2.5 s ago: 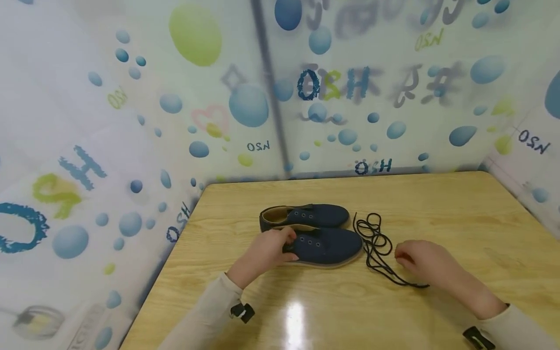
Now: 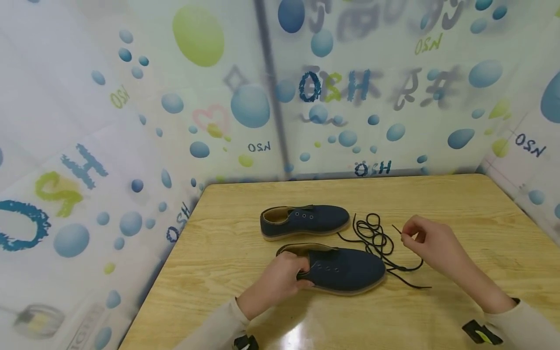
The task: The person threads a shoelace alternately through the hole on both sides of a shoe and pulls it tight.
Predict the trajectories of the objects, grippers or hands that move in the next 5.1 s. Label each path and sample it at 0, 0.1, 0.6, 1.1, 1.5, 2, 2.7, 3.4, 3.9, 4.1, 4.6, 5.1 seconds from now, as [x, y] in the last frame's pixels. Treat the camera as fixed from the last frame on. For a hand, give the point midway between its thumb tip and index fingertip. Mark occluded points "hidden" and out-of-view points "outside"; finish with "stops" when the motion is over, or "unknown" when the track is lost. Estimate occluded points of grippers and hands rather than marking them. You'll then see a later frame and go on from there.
black shoelace: [399, 262] [398, 261] [373, 250] [352, 267] [348, 270] [342, 266] [340, 259] [335, 240] [305, 202] [309, 204] [346, 241] [340, 247]
left hand: [306, 283] [309, 283] [328, 267] [336, 266] [337, 267] [337, 263] [336, 256] [322, 209] [272, 158] [280, 165] [332, 232] [333, 260]
right hand: [398, 236] [391, 238] [351, 273] [349, 275] [347, 276] [341, 275] [338, 267] [338, 270] [339, 272] [338, 272] [344, 256] [336, 248]

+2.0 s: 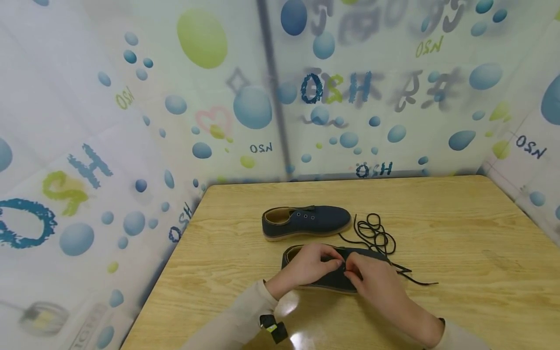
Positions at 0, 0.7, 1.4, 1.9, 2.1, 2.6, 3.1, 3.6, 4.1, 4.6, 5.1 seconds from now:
black shoelace: [344, 265] [341, 259] [336, 239] [307, 202] [311, 204] [347, 241] [341, 246] [343, 246] [343, 242] [341, 242] [345, 232]
left hand: [338, 263] [338, 256] [324, 209] [275, 158] [283, 165] [334, 232] [334, 260] [337, 258] [336, 256] [335, 253] [336, 260]
right hand: [342, 275] [339, 267] [339, 270] [340, 272] [339, 272] [345, 256] [337, 248] [338, 246] [339, 244] [336, 244] [347, 208]

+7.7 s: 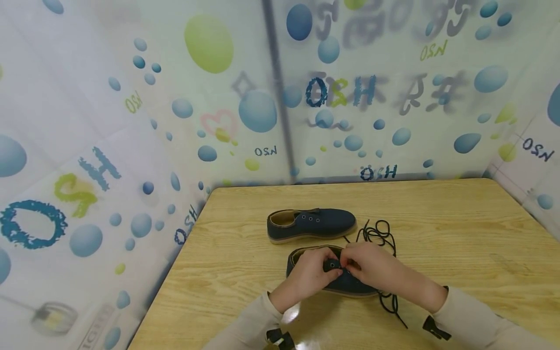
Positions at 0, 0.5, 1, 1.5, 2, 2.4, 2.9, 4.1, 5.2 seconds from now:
black shoelace: [359, 238] [355, 240] [355, 240] [354, 236] [350, 241] [346, 244] [339, 247] [326, 245] [318, 242]
left hand: [336, 267] [334, 267] [334, 266] [333, 261] [329, 255] [328, 251] [326, 243] [312, 230] [294, 220]

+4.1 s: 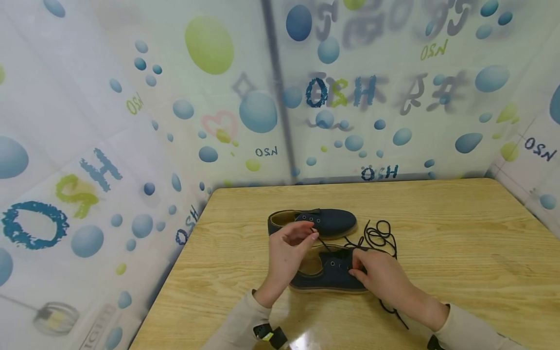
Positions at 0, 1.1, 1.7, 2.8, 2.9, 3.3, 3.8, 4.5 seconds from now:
black shoelace: [326, 245] [318, 243] [319, 247] [331, 253] [331, 253] [331, 253] [324, 255] [311, 246]
left hand: [312, 230] [293, 220] [310, 236] [321, 264] [321, 264] [320, 262] [313, 257] [293, 242]

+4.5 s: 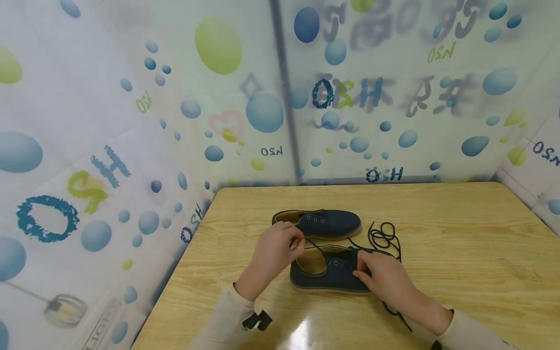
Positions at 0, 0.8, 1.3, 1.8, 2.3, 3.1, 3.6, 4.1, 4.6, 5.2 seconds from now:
black shoelace: [315, 246] [308, 244] [306, 240] [317, 248] [323, 260] [388, 260] [395, 244] [418, 221] [436, 215] [423, 233]
left hand: [297, 241] [274, 231] [283, 227] [309, 238] [314, 262] [311, 261] [323, 271] [320, 272] [319, 274] [318, 258]
right hand: [352, 276] [353, 277] [353, 277] [353, 277] [355, 275] [371, 238] [383, 234] [419, 198] [418, 179] [397, 189]

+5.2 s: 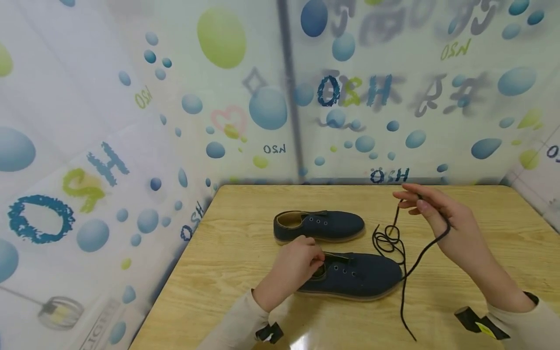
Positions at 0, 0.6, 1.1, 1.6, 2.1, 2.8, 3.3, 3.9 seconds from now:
black shoelace: [433, 242] [407, 248] [401, 261] [395, 268] [387, 272] [380, 274] [367, 278] [366, 286]
left hand: [320, 262] [332, 259] stops
right hand: [406, 194] [366, 226] [355, 234] [354, 237] [356, 246] [360, 249] [349, 247] [345, 250]

